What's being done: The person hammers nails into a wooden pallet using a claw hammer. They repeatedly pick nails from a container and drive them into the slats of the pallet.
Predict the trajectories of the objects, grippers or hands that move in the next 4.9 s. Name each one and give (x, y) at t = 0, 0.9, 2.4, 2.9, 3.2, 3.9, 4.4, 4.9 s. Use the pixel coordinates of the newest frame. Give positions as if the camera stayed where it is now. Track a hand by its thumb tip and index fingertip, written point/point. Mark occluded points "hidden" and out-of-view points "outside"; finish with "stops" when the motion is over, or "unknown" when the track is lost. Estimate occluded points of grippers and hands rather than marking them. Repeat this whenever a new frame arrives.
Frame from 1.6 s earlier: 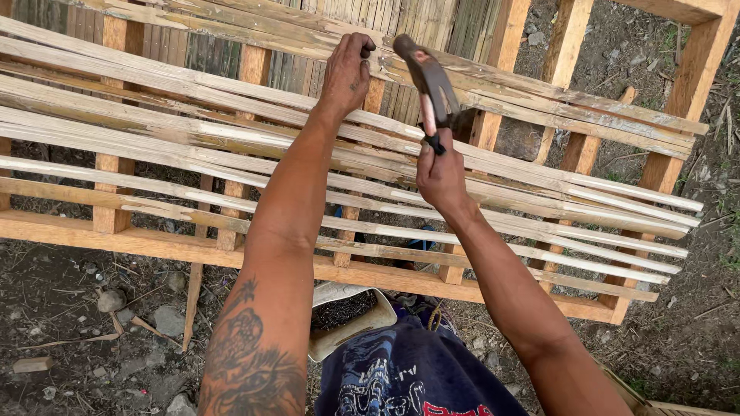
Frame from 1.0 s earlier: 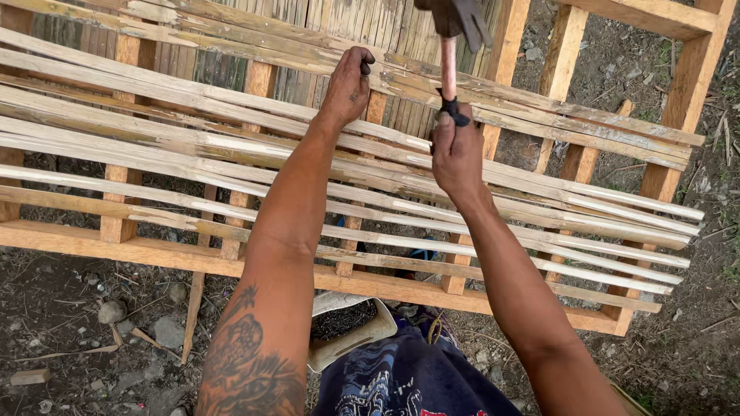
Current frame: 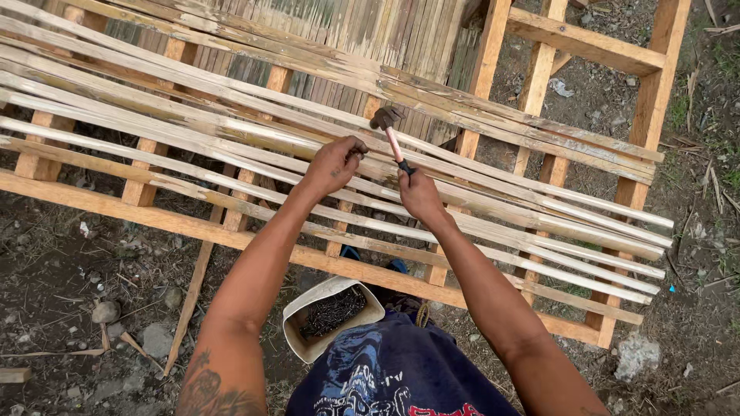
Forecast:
claw hammer: (393, 141) (391, 197) (354, 75) (334, 88) (351, 86) (343, 88) (347, 100) (322, 164)
left hand: (355, 158)/(361, 150) (391, 285)/(392, 278) (323, 82)/(319, 75) (318, 86)/(317, 78) (300, 63)/(295, 50) (301, 67)/(300, 58) (290, 85)/(286, 63) (339, 302)/(342, 291)
right hand: (402, 173)/(409, 183) (409, 226)/(421, 237) (353, 116)/(357, 123) (347, 121)/(354, 127) (356, 135)/(358, 138) (350, 122)/(357, 130) (353, 147)/(360, 151) (342, 193)/(351, 196)

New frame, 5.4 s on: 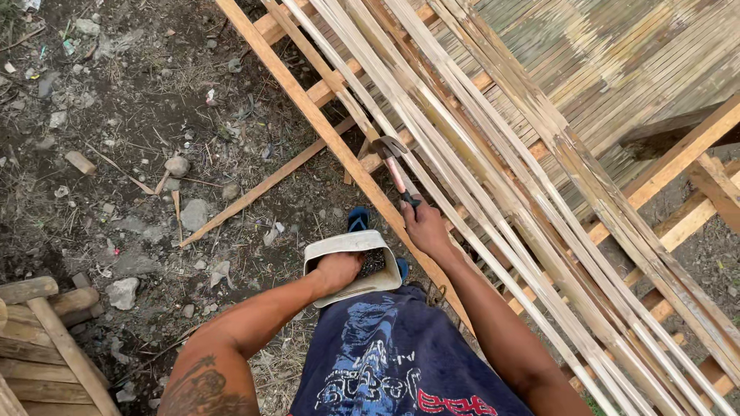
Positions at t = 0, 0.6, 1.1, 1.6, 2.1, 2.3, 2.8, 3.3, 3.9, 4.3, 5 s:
claw hammer: (395, 172) (409, 147) (417, 65) (410, 29) (395, 76) (396, 76) (395, 87) (414, 26) (442, 18) (416, 42) (383, 161)
left hand: (353, 266)/(360, 253) (368, 195)/(380, 179) (394, 23)/(396, 16) (392, 27)/(395, 21) (396, 1)/outside outside outside outside outside outside (351, 143)/(356, 143)
right hand: (401, 205)/(409, 213) (405, 178)/(406, 191) (407, 99)/(405, 112) (402, 65)/(403, 79) (390, 107)/(392, 119) (393, 109)/(396, 126) (403, 101)/(410, 122) (394, 30)/(400, 52) (406, 50)/(405, 61) (395, 62)/(400, 74) (365, 188)/(369, 200)

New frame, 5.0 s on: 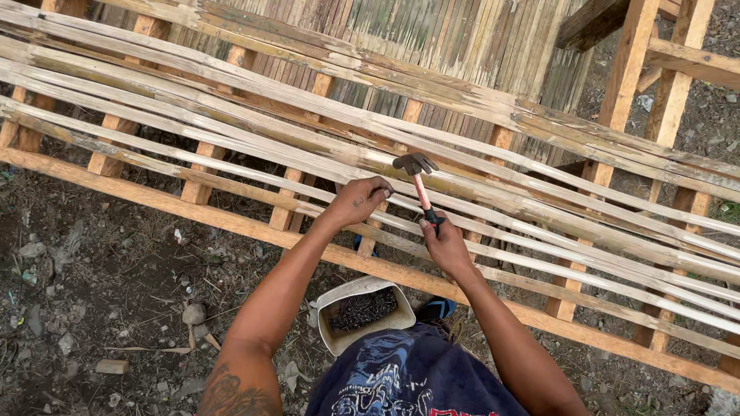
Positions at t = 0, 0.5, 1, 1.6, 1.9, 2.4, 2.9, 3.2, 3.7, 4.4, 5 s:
claw hammer: (421, 188) (446, 255) (522, 303) (693, 293) (727, 266) (725, 234) (696, 181) (701, 183) outside outside (707, 228)
long split bamboo slat: (376, 161) (376, 161) (376, 161) (376, 161) (468, 199) (477, 188) (472, 160) (489, 163) (510, 160) stops
left hand: (388, 193)/(389, 188) (377, 316)/(386, 306) (426, 348)/(427, 342) (598, 274)/(605, 265) (578, 264)/(587, 257) (620, 222)/(616, 211) (582, 187)/(591, 180) (606, 194)/(614, 187) (678, 202)/(676, 197) (661, 199)/(675, 192) (641, 196)/(675, 177)
right hand: (422, 221)/(430, 227) (449, 295)/(457, 300) (501, 341)/(506, 341) (654, 304)/(662, 299) (697, 291)/(728, 283) (694, 254)/(705, 257) (665, 205)/(678, 206) (669, 206)/(679, 210) (712, 233)/(716, 229) outside/(734, 280) (685, 264)/(676, 271)

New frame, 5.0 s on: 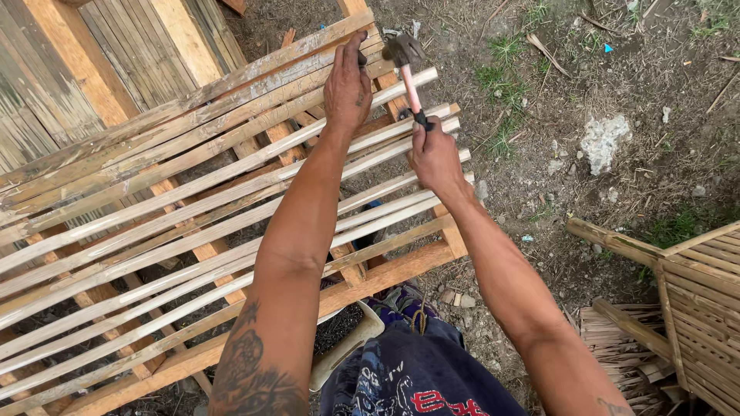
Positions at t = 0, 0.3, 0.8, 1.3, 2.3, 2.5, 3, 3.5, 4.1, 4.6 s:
claw hammer: (409, 83) (410, 103) (383, 114) (317, 213) (347, 207) (362, 181) (361, 101) (353, 101) (326, 81) (355, 70)
left hand: (356, 82)/(359, 39) (353, 81)/(350, 37) (314, 213)/(318, 199) (329, 332)/(333, 318) (326, 304)/(341, 292) (316, 208)/(317, 196) (307, 89)/(302, 83) (305, 96)/(264, 55) (304, 97)/(267, 61) (293, 127)/(264, 95)
right hand: (416, 140)/(422, 148) (428, 135)/(433, 122) (398, 157)/(402, 157) (340, 243)/(353, 243) (363, 240)/(370, 239) (375, 215)/(383, 216) (374, 153)/(377, 153) (370, 146)/(377, 156) (344, 121)/(356, 128) (357, 142)/(361, 140)

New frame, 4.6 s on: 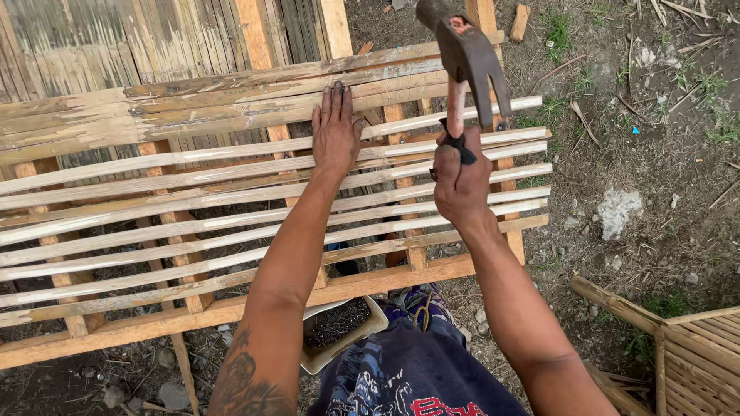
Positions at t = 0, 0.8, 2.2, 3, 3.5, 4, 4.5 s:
claw hammer: (459, 88) (432, 106) (343, 229) (343, 216) (354, 164) (336, 117) (328, 121)
left hand: (363, 123)/(348, 88) (362, 137)/(344, 106) (342, 293)/(345, 284) (357, 308)/(350, 299) (307, 150)/(303, 140) (307, 109)/(300, 104) (308, 130)/(289, 103)
right hand: (442, 148)/(441, 148) (426, 149)/(427, 153) (360, 258)/(373, 257) (358, 244)/(369, 244) (365, 197)/(374, 199) (343, 149)/(347, 148) (348, 142)/(353, 138)

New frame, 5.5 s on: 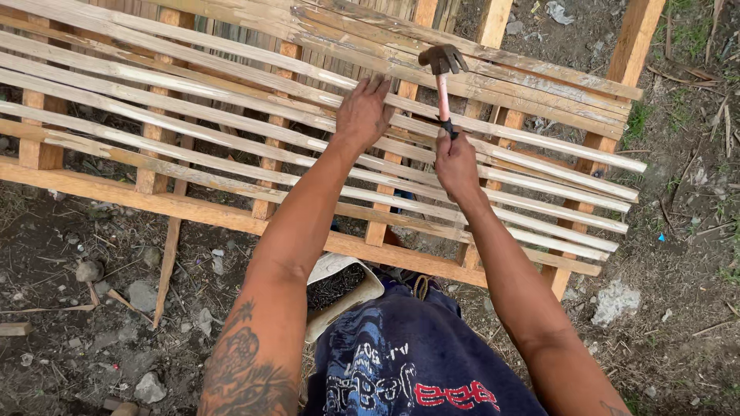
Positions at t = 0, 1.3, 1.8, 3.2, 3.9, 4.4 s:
claw hammer: (443, 90) (330, 176) (352, 135) outside (351, 54) (309, 116)
left hand: (391, 116)/(388, 82) (312, 274)/(314, 267) (318, 143)/(319, 127) (327, 67)/(307, 33) (322, 68)/(302, 36) (300, 175)/(299, 173)
right hand: (444, 129)/(444, 141) (340, 208)/(351, 210) (357, 172)/(367, 183) (380, 57)/(383, 63) (362, 84)/(372, 88) (325, 151)/(340, 161)

